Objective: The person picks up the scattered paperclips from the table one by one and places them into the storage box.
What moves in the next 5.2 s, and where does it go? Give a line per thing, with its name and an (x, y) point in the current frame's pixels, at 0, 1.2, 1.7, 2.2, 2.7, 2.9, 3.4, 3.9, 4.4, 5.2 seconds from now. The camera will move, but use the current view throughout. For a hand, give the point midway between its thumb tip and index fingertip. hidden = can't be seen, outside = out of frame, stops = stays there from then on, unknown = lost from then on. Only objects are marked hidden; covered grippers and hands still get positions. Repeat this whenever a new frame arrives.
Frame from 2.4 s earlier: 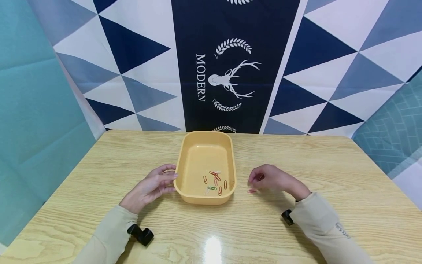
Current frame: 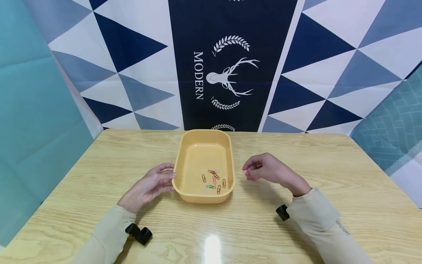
pink paperclip: (245, 172) (214, 164) (209, 169) (209, 168) (210, 168) (210, 168) (209, 168) (203, 185) stops
right hand: (253, 173) (221, 166) (215, 170) (215, 169) (216, 168) (216, 168) (216, 167) (216, 166) (216, 166) (218, 163)

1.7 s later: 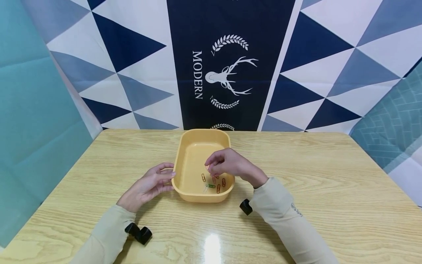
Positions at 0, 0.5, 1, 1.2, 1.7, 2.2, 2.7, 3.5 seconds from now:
pink paperclip: (208, 168) (209, 167) (209, 167) (209, 167) (209, 167) (202, 184) stops

